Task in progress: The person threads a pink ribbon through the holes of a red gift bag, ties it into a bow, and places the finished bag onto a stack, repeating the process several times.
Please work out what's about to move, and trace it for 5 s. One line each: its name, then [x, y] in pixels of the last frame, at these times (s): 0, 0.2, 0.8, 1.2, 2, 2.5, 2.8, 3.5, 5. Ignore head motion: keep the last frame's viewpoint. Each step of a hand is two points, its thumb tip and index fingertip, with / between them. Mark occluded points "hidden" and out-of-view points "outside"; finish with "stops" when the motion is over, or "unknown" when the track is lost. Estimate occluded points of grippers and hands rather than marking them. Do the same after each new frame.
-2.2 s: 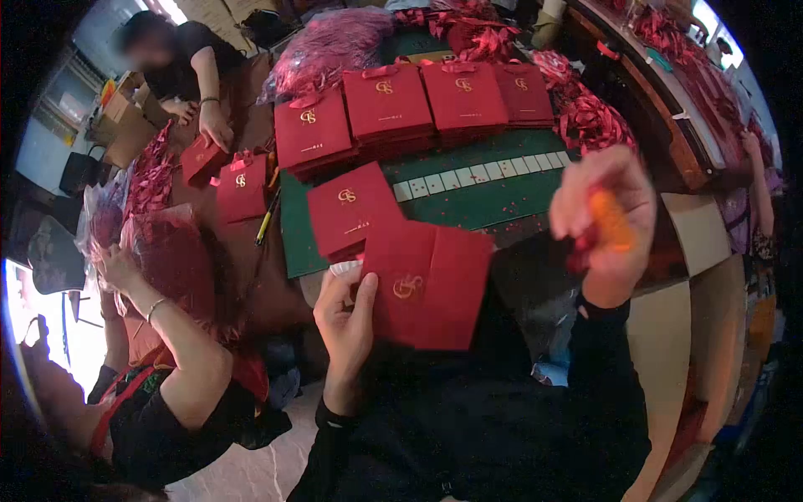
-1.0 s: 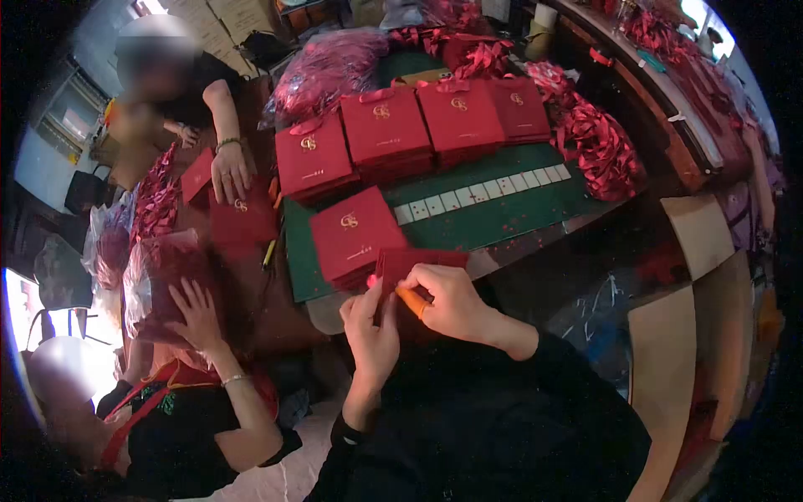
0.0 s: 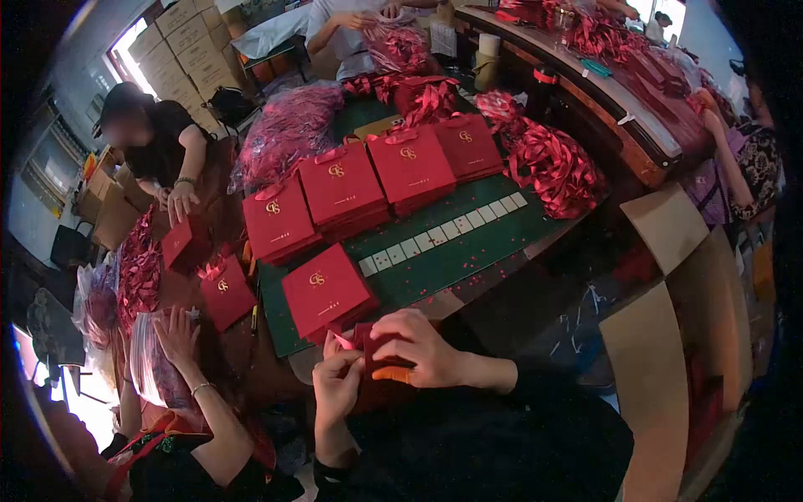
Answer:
red gift bag: [383, 358] [386, 362] [385, 338] [389, 341] [365, 329] [362, 323] [379, 320] [368, 311] [361, 294]
pink ribbon: [344, 341] [345, 341] [362, 304] [374, 311] [374, 344] [371, 347] [390, 313] [388, 285] [385, 287]
left hand: [362, 362]/[362, 358] [360, 362]/[363, 365] [317, 349]/[305, 320] [359, 356]/[349, 340] [329, 348]/[325, 342] [323, 342]/[323, 335] [331, 338]/[336, 332] [346, 345]/[348, 331] [363, 353]/[361, 342]
right hand: [379, 375]/[379, 358] [393, 351]/[393, 339] [412, 307]/[418, 306] [406, 312]/[411, 312] [417, 382]/[418, 380] [423, 392]/[399, 389] [427, 385]/[417, 382] [393, 315]/[378, 317] [373, 350]/[381, 346]

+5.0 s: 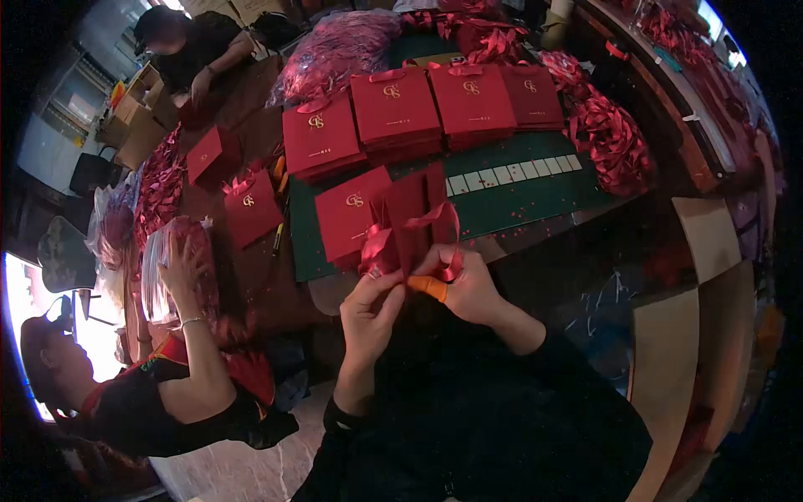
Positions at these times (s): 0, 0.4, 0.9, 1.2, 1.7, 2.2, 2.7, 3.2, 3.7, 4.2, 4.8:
red gift bag: [409, 220] [428, 231] [427, 250] [429, 246] [463, 233] [484, 232] [585, 56] [532, 95] stops
red gift bag: [350, 211] [350, 211] [350, 211] [350, 211] [350, 211] [350, 211] [350, 211] [350, 211] [350, 211] [361, 211] [402, 214]
pink ribbon: [437, 216] [448, 244] [441, 236] [431, 240] [383, 263] [402, 263] [565, 59] [525, 72] stops
left hand: [399, 286]/[399, 273] [397, 296]/[401, 290] [383, 296]/[386, 292] [371, 286]/[373, 281] [316, 291]/[324, 286] [336, 290]/[344, 282] [407, 281]/[410, 266] [394, 276]/[394, 252] [390, 258]/[378, 227] [380, 249]/[376, 222] [416, 269]/[418, 245]
right hand: [412, 285]/[421, 281] [417, 299]/[422, 291] [469, 251]/[470, 206] [468, 255]/[467, 216] [511, 238]/[508, 201] [531, 234]/[523, 204] [593, 94]/[596, 73] [554, 124]/[534, 97] [552, 127]/[547, 94] [489, 136]/[481, 103] [566, 134]/[579, 138]

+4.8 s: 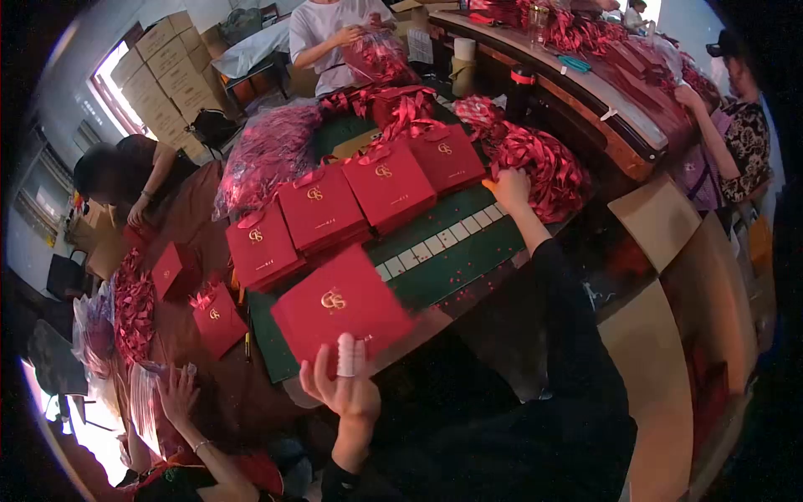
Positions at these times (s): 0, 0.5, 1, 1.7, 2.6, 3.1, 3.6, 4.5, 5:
red gift bag: [341, 314] [416, 309] [415, 311] [408, 310] [419, 316] [427, 317] [439, 340] [423, 328] [416, 323]
pink ribbon: hidden [507, 115] [470, 224] [461, 251] [616, 369] [631, 321] [511, 372] [496, 376] [486, 382]
large open cardboard box: [675, 311] [675, 311] [675, 311] [675, 311] [694, 355] [682, 333] [670, 325] stops
left hand: [360, 362]/[356, 342] [420, 356]/[424, 333] [416, 350]/[430, 325] [418, 318]/[410, 302] [433, 313]/[399, 280] [423, 307]/[397, 284] [406, 323]/[402, 311] [393, 333]/[387, 320] [396, 338]/[391, 323]
right hand: [489, 182]/[502, 181] [506, 117]/[505, 115] [479, 230]/[480, 226] [478, 241]/[462, 238] [660, 300]/[670, 291] [660, 265]/[667, 269] [488, 305]/[485, 289] [412, 332]/[408, 327] [408, 331]/[411, 329]

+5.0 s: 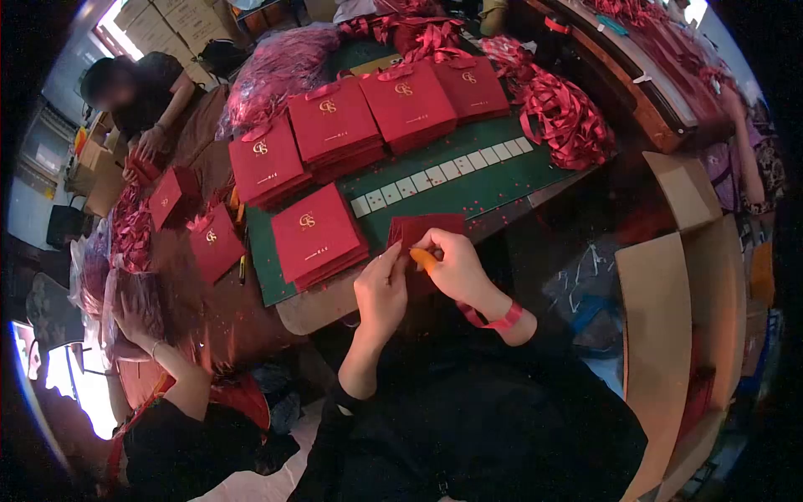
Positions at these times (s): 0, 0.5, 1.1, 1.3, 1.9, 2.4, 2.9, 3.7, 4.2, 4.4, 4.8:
red gift bag: [424, 247] [438, 268] [420, 255] [419, 256] [420, 260] [404, 246] [384, 242] [403, 233] [412, 243] [409, 244] [410, 260]
pink ribbon: [494, 320] [518, 302] [455, 246] [436, 236] [414, 233] [427, 266] [362, 242] [406, 222] [420, 249] [420, 249] [429, 274]
left hand: [403, 259]/[399, 242] [407, 252]/[413, 239] [364, 221]/[368, 224] [351, 235]/[358, 234] [391, 285]/[382, 274] [350, 261]/[352, 256] [339, 277]/[341, 264] [368, 275]/[365, 257] [368, 285]/[369, 270] [374, 291]/[370, 275] [383, 312]/[376, 297]
right hand: [416, 253]/[420, 251] [424, 251]/[427, 238] [429, 239]/[430, 241] [431, 240]/[432, 241] [434, 246]/[430, 247] [496, 329]/[474, 340] [406, 264]/[393, 275] [411, 266]/[403, 255] [397, 293]/[395, 284] [395, 293]/[395, 285] [397, 315]/[398, 308]

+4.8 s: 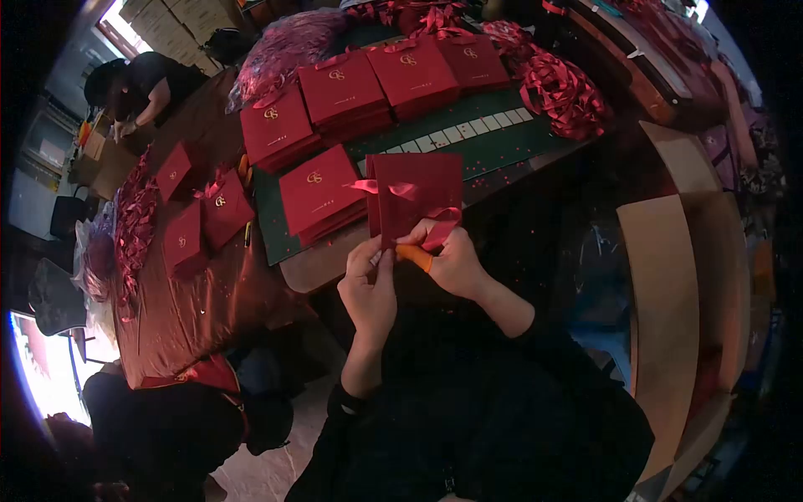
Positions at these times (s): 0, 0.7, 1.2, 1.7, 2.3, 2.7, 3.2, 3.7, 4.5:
red gift bag: [415, 198] [411, 173] [416, 202] [389, 203] [436, 209] [426, 213] [447, 190] [461, 168] [455, 181]
pink ribbon: [434, 212] [426, 186] [423, 213] [400, 214] [423, 200] [417, 210] [391, 229] [405, 180] [384, 195]
left hand: [388, 253]/[381, 237] [373, 224]/[375, 211] [382, 249]/[384, 244] [360, 259]/[361, 256] [347, 267]/[346, 262] [362, 253]/[365, 253] [339, 256]/[340, 252] [449, 206]/[446, 183] [433, 187]/[412, 163]
right hand: [402, 254]/[403, 247] [397, 232]/[401, 217] [393, 258]/[398, 248] [419, 257]/[408, 237] [460, 239]/[454, 226] [458, 237]/[447, 230] [483, 216]/[472, 204] [464, 142]/[460, 129] [534, 107]/[544, 102]

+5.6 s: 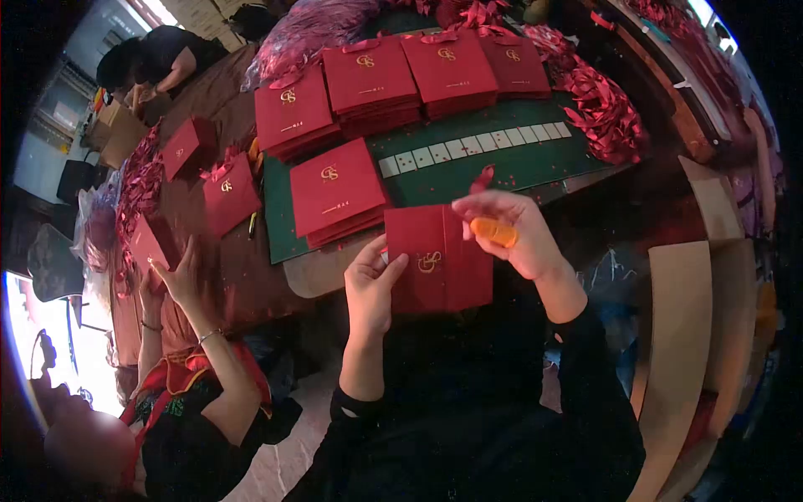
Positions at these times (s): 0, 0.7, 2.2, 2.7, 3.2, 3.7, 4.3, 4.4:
red gift bag: [438, 259] [425, 256] [429, 285] [421, 276] [412, 285] [432, 265] [429, 277] [421, 269]
pink ribbon: [383, 256] [354, 258] hidden hidden hidden hidden hidden hidden
pink ribbon: [482, 183] [470, 202] [500, 238] [439, 272] [409, 270] [447, 253] [433, 255] [429, 248]
left hand: [402, 255]/[395, 231] [401, 263]/[397, 242] [398, 279]/[399, 276] [390, 270]/[392, 271] [308, 254]/[324, 257] [380, 289]/[349, 251] [393, 298]/[389, 284] [381, 293]/[376, 282]
right hand: [471, 220]/[456, 206] [417, 261]/[415, 251] [418, 284]/[419, 270] [444, 257]/[436, 236] [450, 263]/[446, 256] [482, 243]/[481, 237] [476, 240]/[480, 216] [489, 240]/[498, 206]

